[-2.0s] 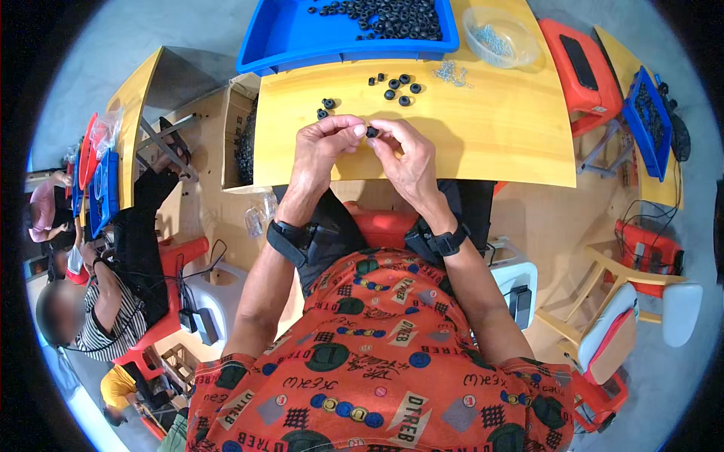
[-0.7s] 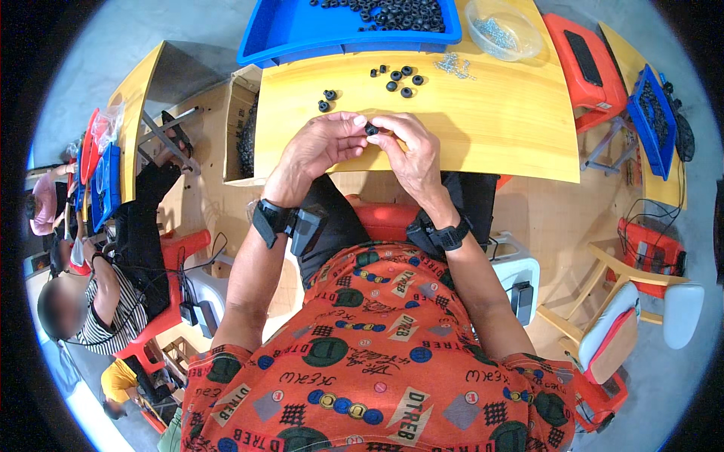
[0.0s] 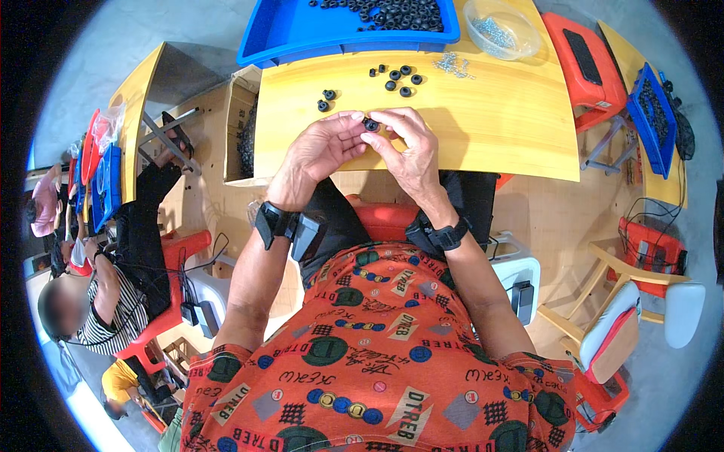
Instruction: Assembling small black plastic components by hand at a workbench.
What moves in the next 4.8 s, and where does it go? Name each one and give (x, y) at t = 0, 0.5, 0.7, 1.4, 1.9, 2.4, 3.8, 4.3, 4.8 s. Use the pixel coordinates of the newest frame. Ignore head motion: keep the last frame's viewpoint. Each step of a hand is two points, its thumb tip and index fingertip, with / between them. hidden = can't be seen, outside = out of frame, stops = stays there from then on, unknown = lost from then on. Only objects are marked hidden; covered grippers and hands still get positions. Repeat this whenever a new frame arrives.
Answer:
black plastic cap assembly: (371, 124) (375, 127) (375, 127) (376, 127) (378, 134) (364, 132) (325, 106) hidden hidden
black plastic cap assembly: (328, 95) (328, 95) (328, 95) (328, 95) (328, 95) (328, 95) (328, 95) (312, 96) hidden
left hand: (351, 118)/(360, 117) (355, 125)/(363, 123) (359, 126)/(364, 123) (361, 126)/(353, 121) (362, 127)/(374, 132) (347, 130)/(365, 132) (323, 115)/(323, 111) (325, 110)/(327, 97) (271, 95)/(266, 81)
right hand: (366, 138)/(372, 121) (373, 134)/(375, 120) (375, 133)/(375, 120) (377, 136)/(373, 121) (376, 140)/(375, 129) (361, 148)/(362, 126) (344, 140)/(349, 119) (366, 135)/(367, 121) (364, 136)/(363, 126)

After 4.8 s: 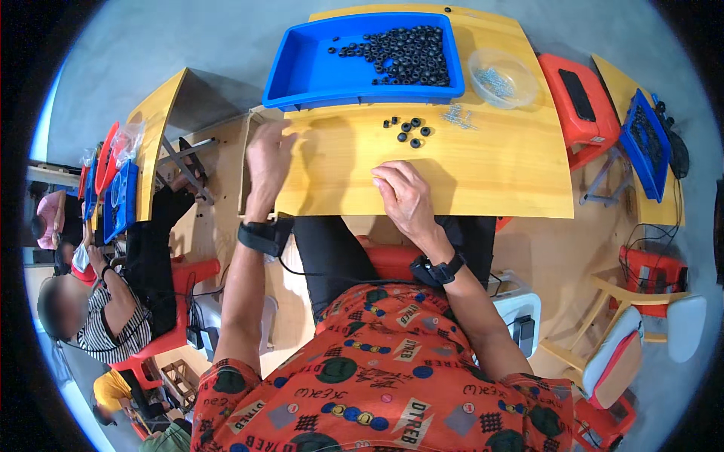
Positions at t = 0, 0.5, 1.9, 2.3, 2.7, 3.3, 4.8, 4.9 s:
round black plastic cap: (415, 144) (415, 144) (415, 144) (415, 144) (415, 144) (415, 144) (388, 157) (390, 159)
small black plastic insert: (395, 120) (395, 122) (386, 141) stops
pile of tiny silver metal parts: (457, 116) (457, 116) (457, 116) (445, 127) stops
left hand: (291, 139)/(287, 125) (381, 133)/(392, 118) (373, 156)/(375, 137) (373, 155)/(374, 139) (371, 155)/(372, 139) (385, 153)/(382, 134) (387, 169)/(386, 150) (387, 171)/(387, 153)
right hand: (377, 183)/(376, 174) (419, 172)/(418, 164) (462, 142)/(454, 129) (456, 136)/(443, 119) (464, 160)/(466, 148) (439, 165)/(440, 162) (411, 167)/(410, 160) (407, 165)/(406, 159)

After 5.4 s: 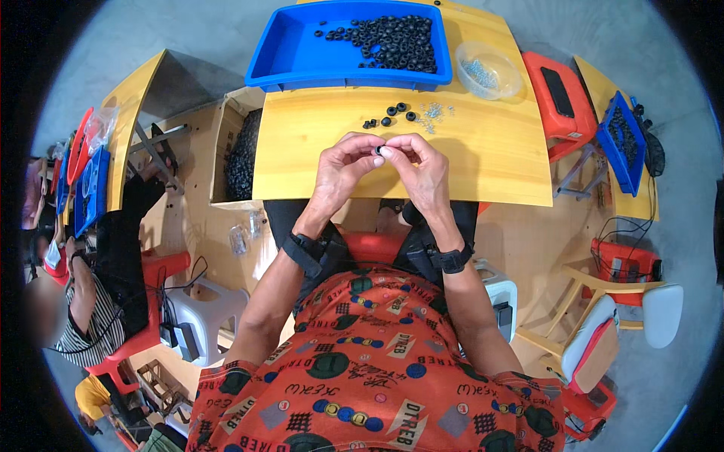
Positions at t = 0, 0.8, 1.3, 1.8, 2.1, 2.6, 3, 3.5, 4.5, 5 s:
round black plastic cap: (379, 150) (375, 151) (397, 143) (396, 144) (392, 146) (383, 148) stops
small black plastic insert: (366, 124) (366, 124) (366, 124) (364, 125) (361, 134) (373, 144) (375, 149) stops
left hand: (376, 160)/(380, 145) (374, 159)/(373, 148) (333, 142)/(330, 135) (358, 131)/(358, 120) (354, 140)/(354, 132) (357, 145)/(362, 137) (364, 151)/(367, 146) stops
right hand: (383, 151)/(386, 149) (380, 169)/(382, 149) (394, 153)/(398, 140) (393, 154)/(398, 143) (391, 155)/(394, 144) (381, 158)/(383, 147) (376, 162)/(380, 149) stops

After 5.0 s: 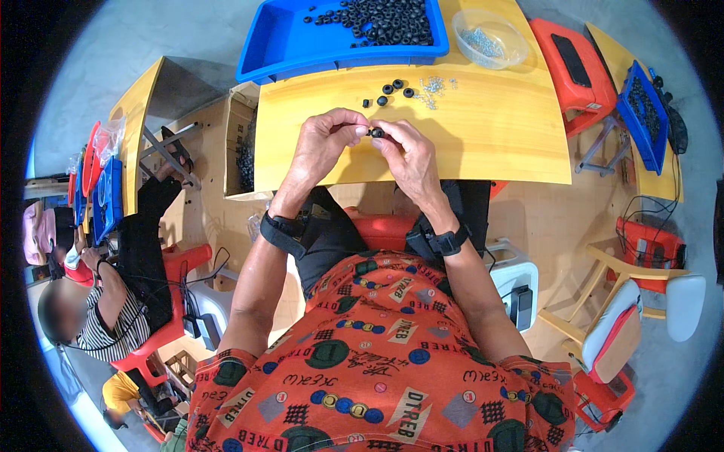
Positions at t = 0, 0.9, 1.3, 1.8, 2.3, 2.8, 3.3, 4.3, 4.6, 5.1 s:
round black plastic cap: (377, 132) (375, 138) (373, 139) (376, 142) (370, 150) (370, 156) (372, 153) (360, 152) (357, 151) (356, 161)
left hand: (359, 133)/(363, 127) (358, 133)/(361, 134) (358, 137)/(360, 135) (361, 143)/(362, 137) (361, 153)/(364, 131) (364, 160)/(370, 143) (365, 154)/(368, 143) (341, 149)/(347, 146) (340, 152)/(341, 147) (349, 163)/(353, 146)
right hand: (375, 146)/(375, 127) (373, 149)/(372, 132) (371, 151)/(370, 131) (373, 153)/(369, 134) (367, 160)/(361, 140) (369, 164)/(362, 148) (369, 164)/(367, 147) (356, 164)/(356, 149) (352, 166)/(356, 149) (354, 173)/(351, 157)

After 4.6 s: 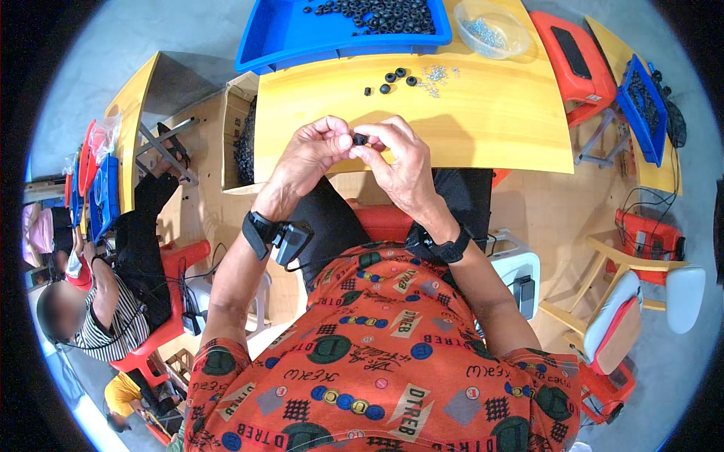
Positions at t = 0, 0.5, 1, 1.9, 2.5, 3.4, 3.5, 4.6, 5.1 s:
round black plastic cap: (360, 139) (359, 148) (350, 149) (322, 111) hidden hidden hidden (311, 107) (311, 107)
round black plastic cap: (385, 88) (385, 88) (385, 88) (385, 88) (385, 88) (385, 88) (385, 88) (371, 101) (361, 115)
left hand: (342, 139)/(343, 135) (352, 151)/(355, 134) (340, 144)/(345, 130) (323, 120)/(320, 103) (313, 111)/(310, 98) (352, 110)/(353, 92) (352, 107)/(352, 89) (364, 110)/(369, 94) (353, 122)/(362, 108)
right hand: (355, 154)/(359, 137) (357, 160)/(354, 145) (347, 160)/(344, 144) (404, 121)/(406, 112) (436, 111)/(438, 101) (441, 108)/(442, 102) (442, 106)/(444, 101) (397, 122)/(400, 117) (375, 127)/(377, 124)

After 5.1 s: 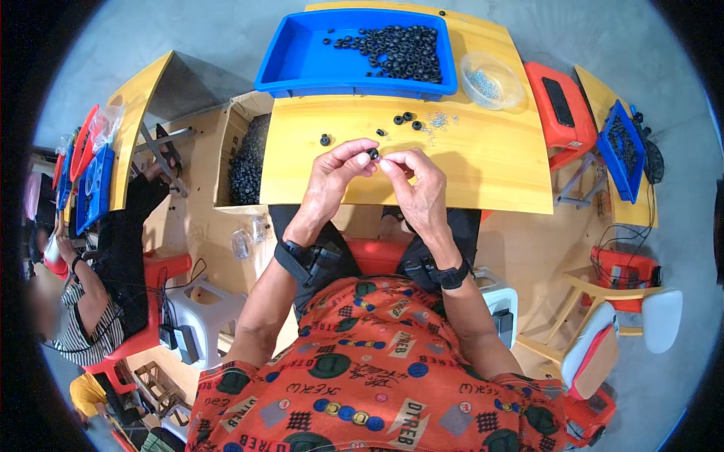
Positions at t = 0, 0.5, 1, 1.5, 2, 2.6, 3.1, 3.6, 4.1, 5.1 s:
round black plastic cap: (373, 154) (373, 173) (397, 162) (399, 157) (389, 162) (384, 163) (381, 166) (377, 171) (370, 175) (368, 180)
small black plastic insert: (380, 132) (380, 132) (380, 132) (376, 145) (381, 160) (382, 162) (379, 165) hidden hidden hidden
left hand: (363, 159)/(371, 147) (361, 177)/(373, 170) (369, 154)/(371, 144) (368, 152)/(366, 144) (370, 162)/(371, 155) (371, 165)/(374, 158) (364, 164)/(364, 160) (364, 171)/(363, 167) (356, 175)/(367, 160) (355, 180)/(359, 161)
right hand: (385, 166)/(387, 163) (375, 183)/(384, 172) (392, 175)/(398, 162) (395, 168)/(399, 154) (386, 174)/(389, 159) (381, 175)/(386, 159) (380, 177)/(382, 162) (377, 180)/(378, 166) (373, 184)/(371, 170) (364, 189)/(362, 174)

